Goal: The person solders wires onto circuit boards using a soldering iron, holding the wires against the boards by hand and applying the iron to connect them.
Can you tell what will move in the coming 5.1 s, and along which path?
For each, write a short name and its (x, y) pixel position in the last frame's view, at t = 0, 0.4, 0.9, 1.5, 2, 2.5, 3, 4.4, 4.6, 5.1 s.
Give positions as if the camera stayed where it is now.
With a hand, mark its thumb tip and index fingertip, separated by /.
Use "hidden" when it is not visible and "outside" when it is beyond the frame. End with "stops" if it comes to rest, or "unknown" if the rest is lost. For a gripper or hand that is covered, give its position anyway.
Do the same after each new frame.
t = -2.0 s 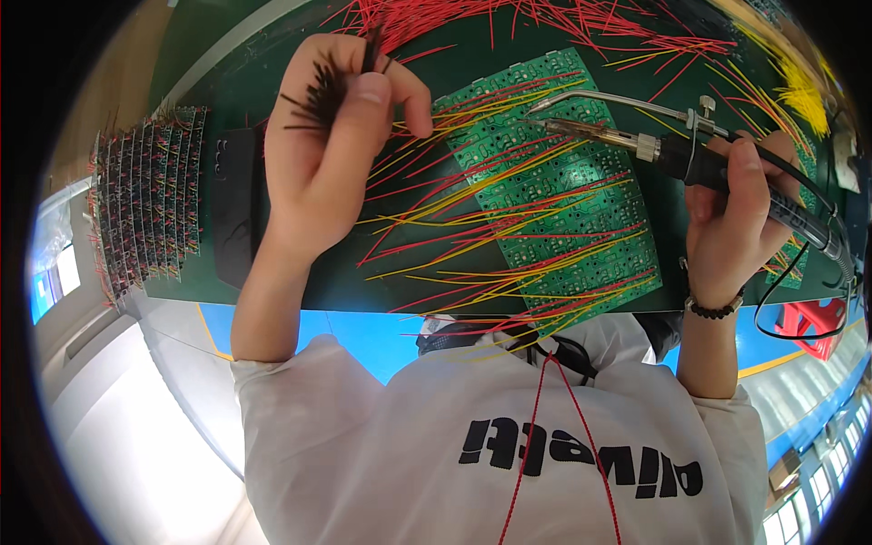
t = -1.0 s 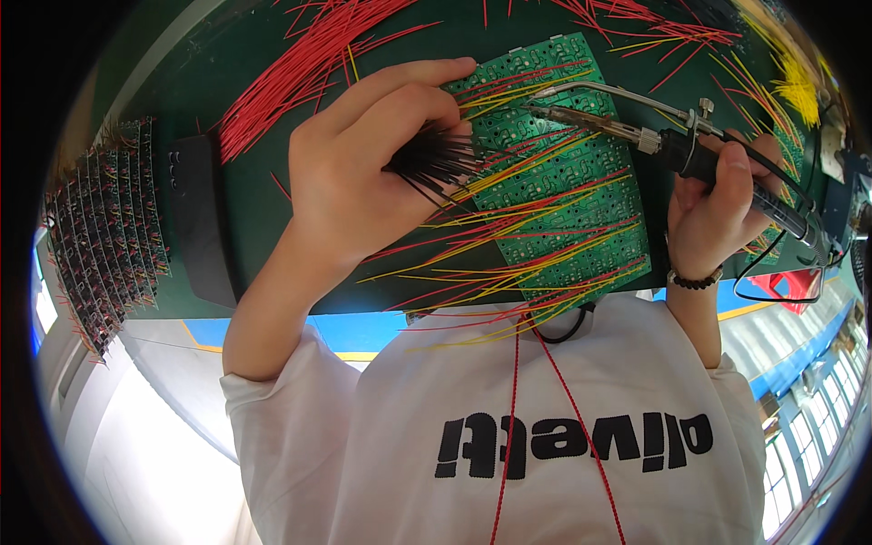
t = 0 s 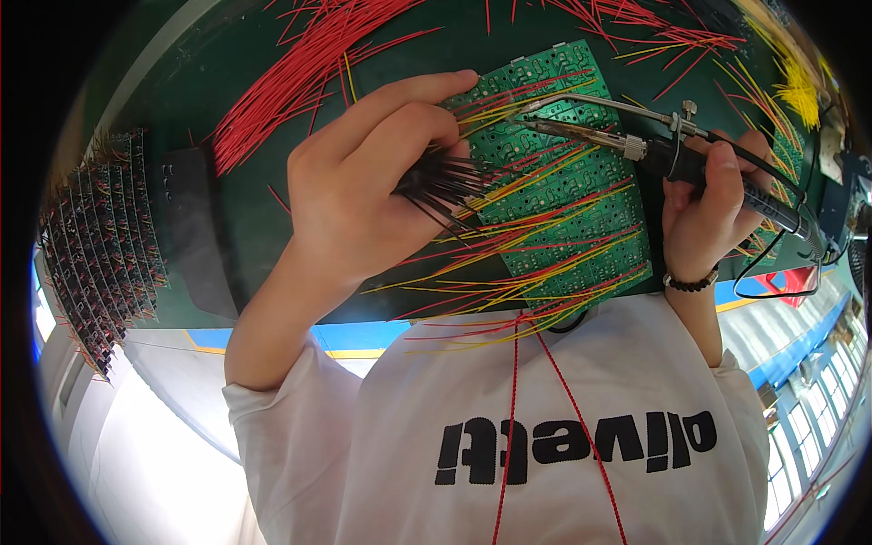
bundle of black wires: (437, 181) (434, 177) (431, 177) (430, 179) (430, 179) (429, 179) (429, 177) (425, 254) (436, 234) (443, 231)
left hand: (443, 142)/(441, 130) (439, 144)/(437, 133) (435, 144)/(434, 138) (434, 146)/(433, 140) (433, 148)/(432, 141) (433, 148)/(432, 141) (433, 148)/(432, 142) (429, 204)/(415, 192) (431, 184)/(420, 175) (411, 213)/(424, 176)
right hand: (714, 137)/(720, 168) (720, 135)/(725, 165) (714, 134)/(717, 163) (716, 133)/(719, 162) (716, 133)/(717, 161) (712, 134)/(716, 163) (720, 132)/(721, 163) (711, 153)/(712, 155) (692, 159)/(704, 149) (703, 139)/(707, 143)

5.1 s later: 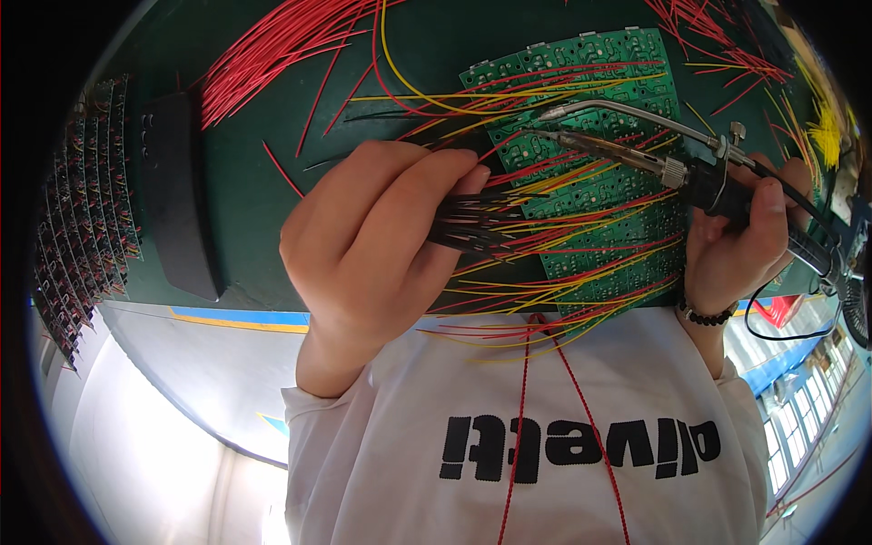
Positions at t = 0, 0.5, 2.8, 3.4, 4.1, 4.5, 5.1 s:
soldering iron with solder feeder: (713, 188) (716, 187) (713, 175) (719, 178) (766, 204) (758, 197) (760, 187)
bundle of black wires: (466, 223) (463, 220) (470, 205) (364, 245) (210, 322) (266, 308) (514, 121)
left hand: (426, 197)/(454, 154) (424, 197)/(450, 154) (454, 164)/(456, 144) unknown
right hand: (756, 168)/(754, 171) (755, 173)/(747, 176) (767, 164)/(755, 166) (782, 165)/(758, 174) (812, 196)/(791, 206) (799, 190)/(787, 204) (804, 187)/(790, 198)

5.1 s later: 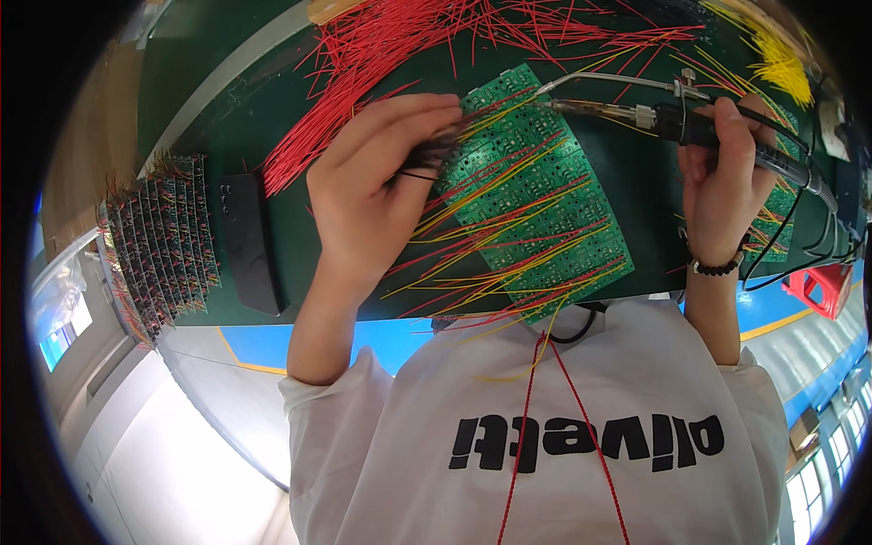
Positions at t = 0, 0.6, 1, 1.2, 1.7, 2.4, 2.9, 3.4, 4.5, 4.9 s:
soldering iron with solder feeder: (680, 124) (671, 123) (666, 123) (663, 123) (658, 123) stops
bundle of black wires: (429, 153) (472, 175) (488, 188) stops
left hand: (439, 132)/(445, 114) (469, 136)/(468, 120) (478, 145)/(472, 128) (468, 152)/(472, 129) (462, 160)/(472, 133) (463, 150)/(465, 134) (469, 151)/(472, 135) (462, 166)/(474, 135) (468, 149)/(467, 138) (459, 163)/(468, 141)
right hand: (717, 96)/(721, 120) (704, 89)/(707, 113) (689, 88)/(703, 119) (690, 87)/(702, 117) (682, 87)/(701, 120) (685, 92)/(702, 123) stops

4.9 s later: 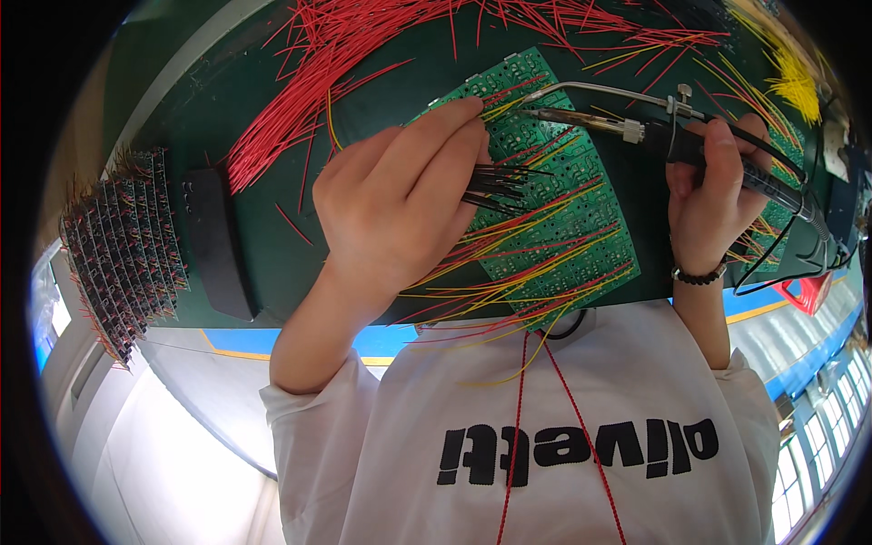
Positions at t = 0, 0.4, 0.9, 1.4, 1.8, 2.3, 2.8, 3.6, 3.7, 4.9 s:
soldering iron with solder feeder: (672, 140) (673, 143) (691, 143) (681, 133) (683, 138) (680, 136) (664, 137) (669, 131) (668, 130) (689, 126)
bundle of black wires: (490, 185) (480, 183) (152, 201) (400, 156) (434, 187) (434, 168) (436, 173) hidden hidden hidden
left hand: (452, 154)/(466, 133) (449, 148)/(463, 126) (172, 157)/(180, 130) (431, 131)/(425, 118) (465, 138)/(463, 127) (451, 137)/(452, 127) (447, 140)/(447, 131) unknown
right hand: (706, 116)/(712, 144) (711, 115)/(715, 144) (735, 122)/(730, 142) (722, 112)/(722, 138) (719, 115)/(722, 138) (718, 113)/(718, 128) (698, 112)/(702, 129) (705, 110)/(707, 123) (703, 109)/(707, 124) (723, 108)/(726, 127)

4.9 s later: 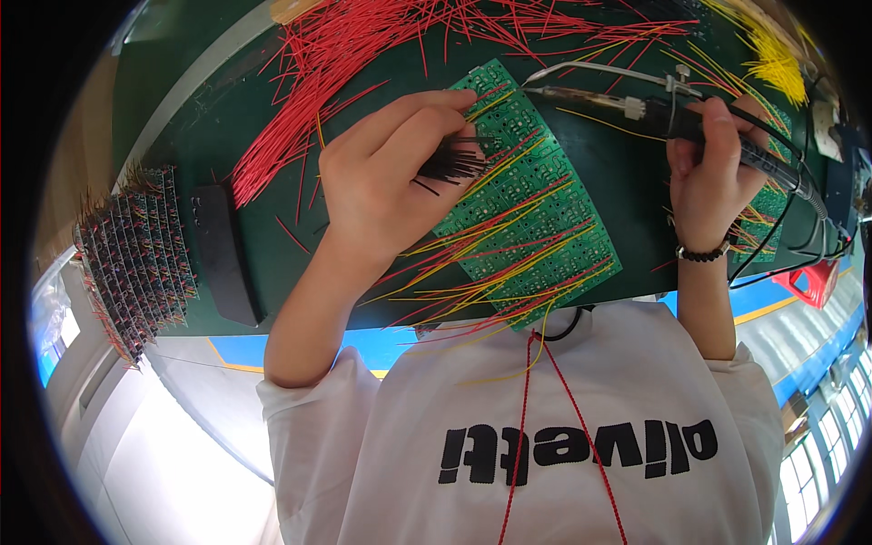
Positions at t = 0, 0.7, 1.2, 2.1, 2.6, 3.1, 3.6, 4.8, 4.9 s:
soldering iron with solder feeder: (672, 119) (680, 121) (680, 128) (686, 129) (679, 135) (626, 144) (618, 145) (630, 141) (633, 144)
bundle of black wires: hidden (411, 143) (182, 128) (257, 4) (390, 275) (405, 249) (425, 256) stops
short red wire: hidden hidden hidden outside (428, 189) (423, 165) (433, 167) stops
right hand: (703, 97)/(710, 116) (720, 102)/(721, 122) (719, 107)/(715, 123) (724, 108)/(718, 122) (722, 108)/(720, 130) (661, 114)/(675, 136) (649, 112)/(669, 137) (669, 112)/(669, 127) (676, 113)/(672, 120)

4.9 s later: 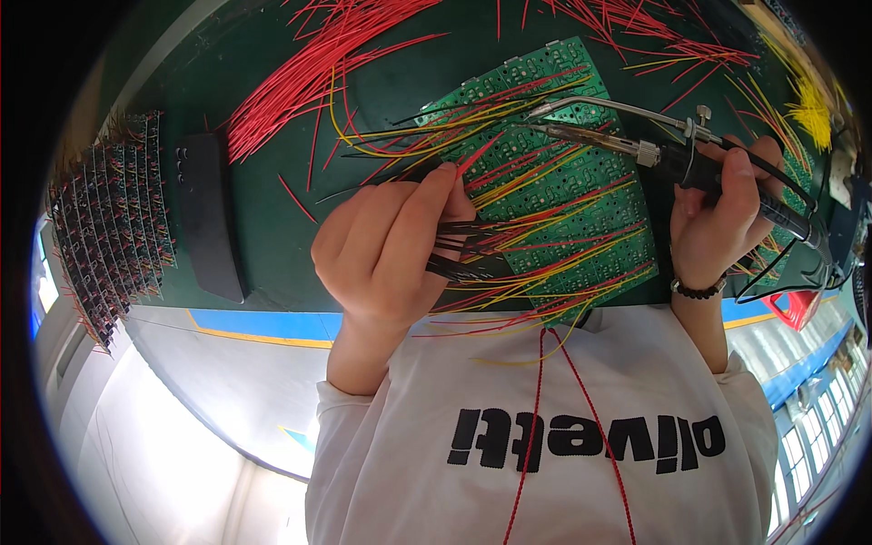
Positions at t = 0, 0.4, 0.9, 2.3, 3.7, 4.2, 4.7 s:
soldering iron with solder feeder: (687, 166) (693, 169) (711, 162) (694, 157) (697, 162) stops
bundle of black wires: (455, 251) (432, 255) (474, 202) (506, 211) (514, 205) (515, 203) (523, 202)
left hand: (447, 172)/(442, 168) (438, 179)/(427, 168) (454, 164)/(482, 110) (464, 165)/(493, 122) (466, 167)/(502, 118) (475, 157)/(502, 119) (483, 157)/(516, 117)
right hand: (736, 147)/(727, 151) (737, 145)/(732, 170) (755, 145)/(748, 166) (734, 136)/(737, 164) (737, 148)/(735, 166) (748, 151)/(747, 177) (739, 145)/(743, 167)

